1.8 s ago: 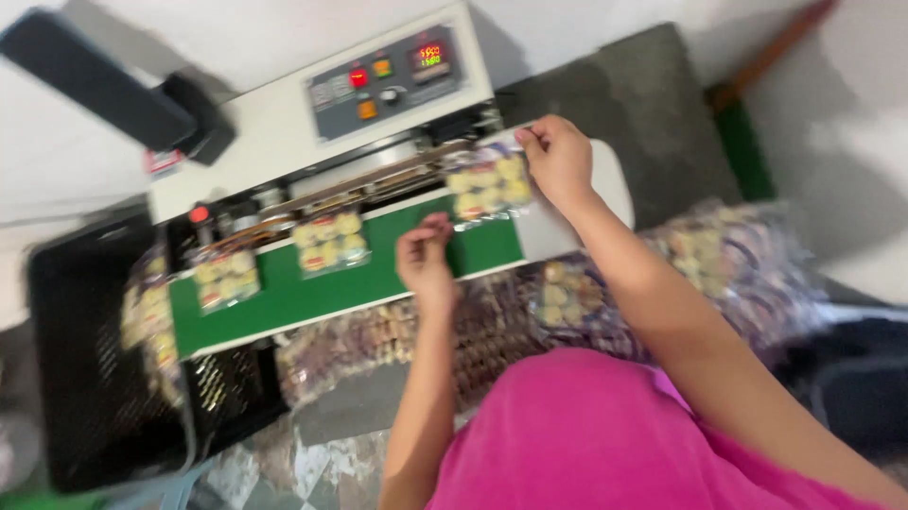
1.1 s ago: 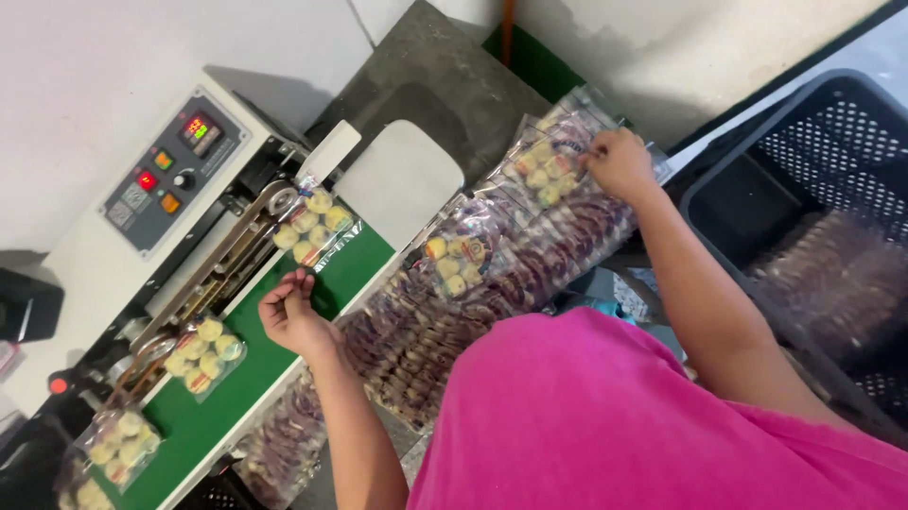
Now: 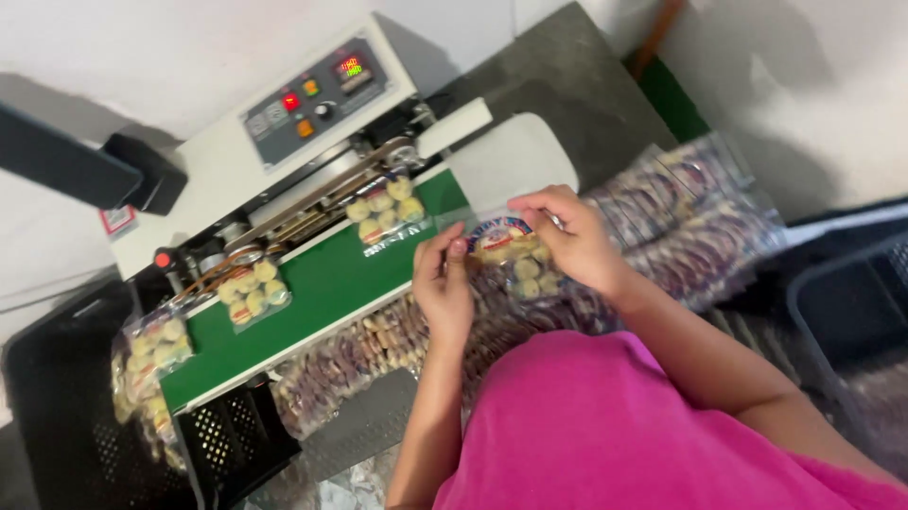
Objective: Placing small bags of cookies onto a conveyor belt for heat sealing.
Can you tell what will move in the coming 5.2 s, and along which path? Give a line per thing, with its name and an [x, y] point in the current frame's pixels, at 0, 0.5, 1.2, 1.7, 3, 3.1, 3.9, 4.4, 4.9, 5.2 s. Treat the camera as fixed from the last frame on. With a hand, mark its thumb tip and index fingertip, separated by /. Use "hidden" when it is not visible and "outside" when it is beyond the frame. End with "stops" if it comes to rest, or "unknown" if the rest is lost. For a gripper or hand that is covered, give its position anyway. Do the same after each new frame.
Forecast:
clear bag of yellow cookies: [504, 238] [426, 152] [350, 278] stops
clear bag of yellow cookies: [536, 276] [536, 276] [536, 276] [538, 263] [534, 322] [535, 321] [534, 315] [529, 308] [518, 303] [522, 304]
left hand: [459, 240]/[457, 227] [440, 179]/[428, 184] [401, 240]/[402, 247] [388, 251]/[386, 257] [522, 302]/[527, 284] [523, 304]/[525, 288] [532, 308]/[536, 290] [531, 308]/[531, 286] [529, 301]/[525, 281] [533, 297]/[526, 278]
right hand: [522, 216]/[514, 202] [503, 143]/[504, 141] [529, 169]/[534, 173] [560, 255]/[574, 248] [558, 332]/[538, 278] [546, 335]/[526, 280] [576, 315]/[569, 275] [562, 284]/[565, 273] [545, 282]/[531, 262] [541, 276]/[526, 266]

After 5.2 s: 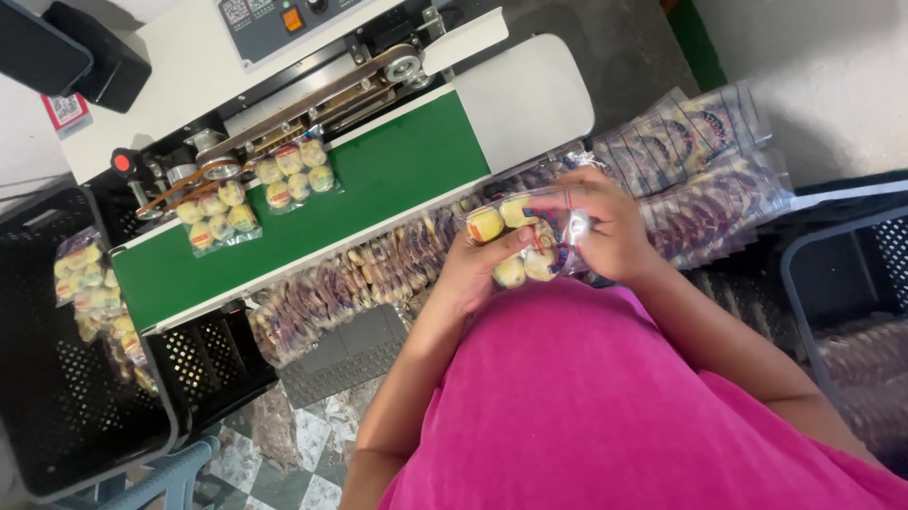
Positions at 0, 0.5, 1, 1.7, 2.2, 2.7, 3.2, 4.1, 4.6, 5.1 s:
clear bag of yellow cookies: [525, 238] [505, 231] [518, 188] [429, 126] [447, 69] [421, 71] [317, 178] stops
stack of cookie bags: [288, 320] [288, 320] [288, 320] [288, 320] [288, 320] [288, 320] [288, 320] [290, 323] [266, 360] [510, 239]
left hand: [538, 231]/[531, 211] [508, 222]/[508, 197] [485, 195]/[477, 178] [414, 150]/[408, 120] [430, 92]/[417, 103] [406, 142]/[392, 141] [399, 256]/[398, 250] [325, 348]/[259, 334] [311, 382]/[226, 379] [520, 313]/[468, 244]
right hand: [550, 209]/[536, 195] [557, 215]/[553, 210] [538, 157]/[556, 157] [488, 132]/[483, 98] [502, 38]/[504, 44] [459, 36]/[469, 34] [479, 51]/[481, 48] [262, 341]/[290, 320] [280, 353]/[301, 345] [532, 219]/[561, 223]

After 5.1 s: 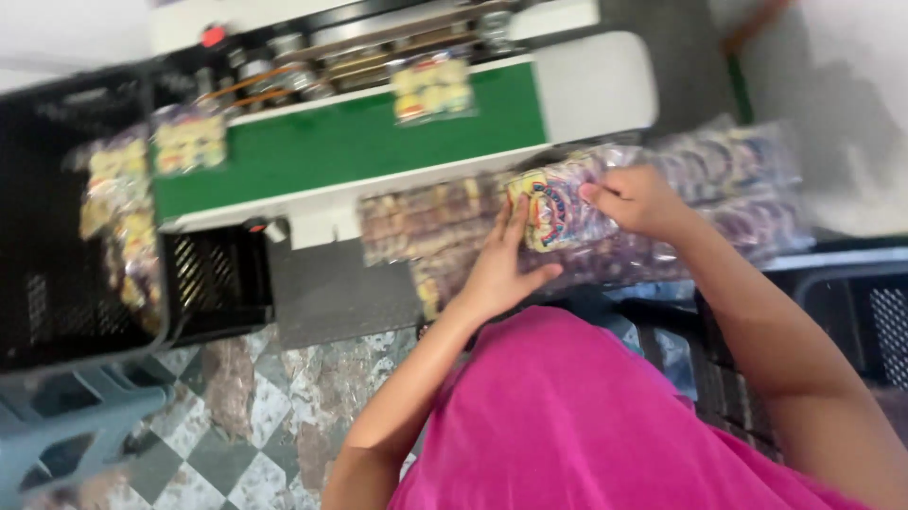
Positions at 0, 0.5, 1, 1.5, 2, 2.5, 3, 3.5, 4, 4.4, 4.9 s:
stack of cookie bags: [565, 201] [622, 192] [653, 168] hidden hidden hidden hidden hidden hidden hidden hidden
clear bag of yellow cookies: hidden hidden [628, 192] [621, 136] [625, 42] outside [393, 48] stops
clear bag of yellow cookies: hidden hidden hidden [565, 222] [565, 222] [565, 222] [578, 209] [583, 183] [578, 114] [576, 89] [530, 55]
left hand: [561, 272]/[525, 195] [582, 189]/[587, 163] [578, 175]/[569, 167] [547, 126]/[528, 140] [536, 108]/[536, 89] [508, 54]/[492, 62] [580, 177]/[579, 161] [566, 140]/[545, 139] [539, 99]/[545, 81] [537, 78]/[531, 81] [562, 136]/[574, 127]
right hand: [584, 193]/[608, 206] [656, 197]/[675, 175] [589, 269]/[631, 204] [624, 132]/[651, 139] [609, 92]/[614, 74] [587, 10]/[591, 15] [581, 22]/[588, 24] [626, 200]/[632, 147] [611, 86]/[612, 73] [613, 65]/[613, 67] [562, 10]/[567, 18]

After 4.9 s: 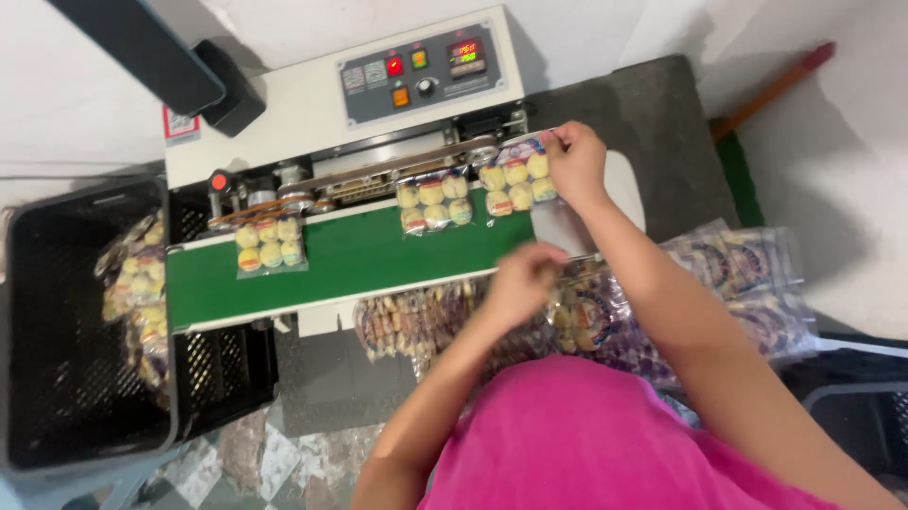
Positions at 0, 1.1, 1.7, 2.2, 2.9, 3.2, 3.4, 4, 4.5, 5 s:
clear bag of yellow cookies: [518, 177] [420, 225] stops
clear bag of yellow cookies: [585, 315] [599, 311] [560, 262] [540, 169] [494, 201] stops
clear bag of yellow cookies: hidden [579, 324] [579, 324] [579, 324] [617, 294] [631, 304] [615, 318] [561, 298] [567, 226] [516, 170]
left hand: [550, 259]/[561, 253] [565, 260]/[545, 265] [519, 244]/[518, 241] [508, 203]/[502, 195] [597, 310]/[600, 292] [603, 311]/[603, 302] [590, 293]/[581, 283] [514, 265]/[515, 253] [524, 224]/[518, 221] [481, 214]/[483, 219]
right hand: [549, 134]/[554, 140] [639, 282]/[647, 286] [584, 232]/[586, 230] [566, 133]/[568, 138] [644, 295]/[644, 296] [669, 339]/[673, 336] [629, 359]/[664, 310] [596, 257]/[583, 251] [590, 210]/[596, 211] [544, 131]/[548, 134]

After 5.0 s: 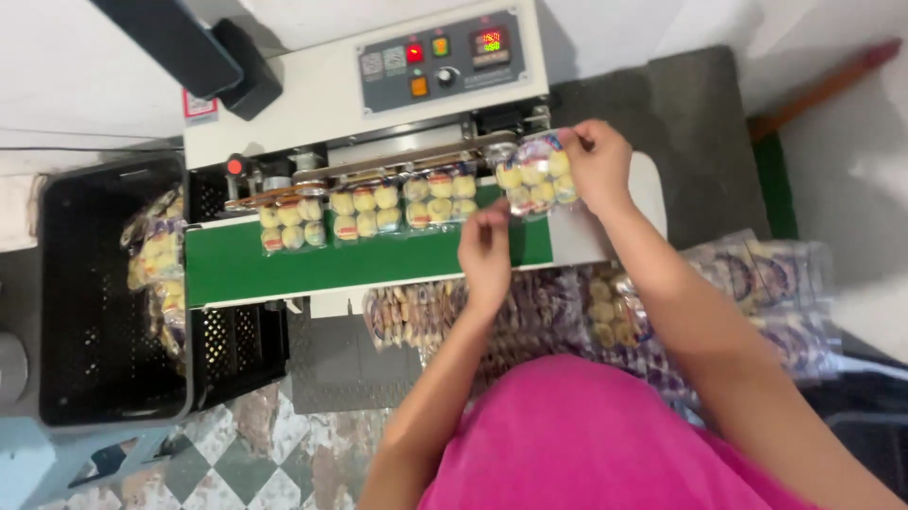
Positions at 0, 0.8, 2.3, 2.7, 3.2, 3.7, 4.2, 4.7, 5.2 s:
clear bag of yellow cookies: [536, 176] [399, 257] stops
clear bag of yellow cookies: [617, 312] [627, 303] [497, 376] [512, 291] [554, 190] [361, 226] stops
clear bag of yellow cookies: hidden hidden [628, 301] [628, 301] [628, 301] [628, 301] [622, 305] [619, 318] [561, 310]
left hand: [498, 216]/[499, 222] [480, 241]/[485, 232] [482, 302]/[468, 306] [504, 255]/[504, 239] [520, 171]/[503, 171] [472, 227]/[469, 220] [460, 227]/[457, 231] [497, 269]/[503, 272] [542, 278]/[531, 278]
right hand: [570, 131]/[574, 134] [664, 327]/[689, 344] [557, 270]/[581, 271] [566, 250]/[563, 237] [604, 131]/[605, 136] [599, 182]/[609, 187] [638, 322]/[672, 312] [643, 329]/[654, 331] [606, 277]/[615, 277]

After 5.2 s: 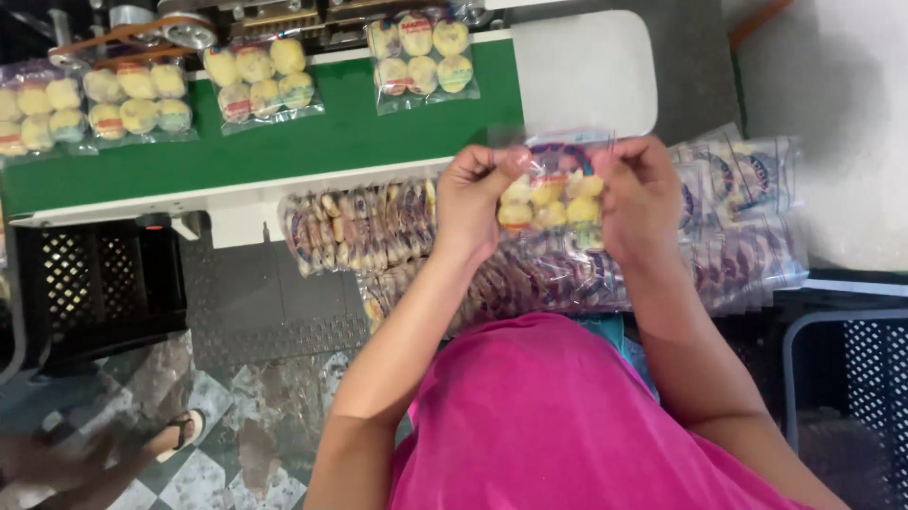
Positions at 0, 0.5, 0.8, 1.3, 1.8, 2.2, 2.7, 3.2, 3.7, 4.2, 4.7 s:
clear bag of yellow cookies: [553, 190] [551, 145] [558, 111] [525, 17] outside stops
clear bag of yellow cookies: hidden [614, 215] [614, 215] [614, 215] [634, 205] [609, 165] [624, 216] [574, 92] [570, 27] [553, 20] [490, 20]
left hand: [524, 157]/[509, 161] [510, 144]/[514, 119] [508, 83]/[504, 81] [457, 67]/[457, 75] [439, 112]/[448, 114] [398, 76]/[414, 86] [592, 181]/[593, 178] [521, 53]/[499, 70] [518, 33]/[518, 12] [491, 21]/[473, 28] [429, 96]/[435, 83]
right hand: [602, 157]/[613, 158] [581, 142]/[586, 117] [597, 63]/[603, 77] outside [659, 208]/[683, 203] [644, 209]/[663, 212] [646, 187]/[648, 137] [597, 54]/[641, 41] [603, 27]/outside outside [607, 29]/[615, 44]

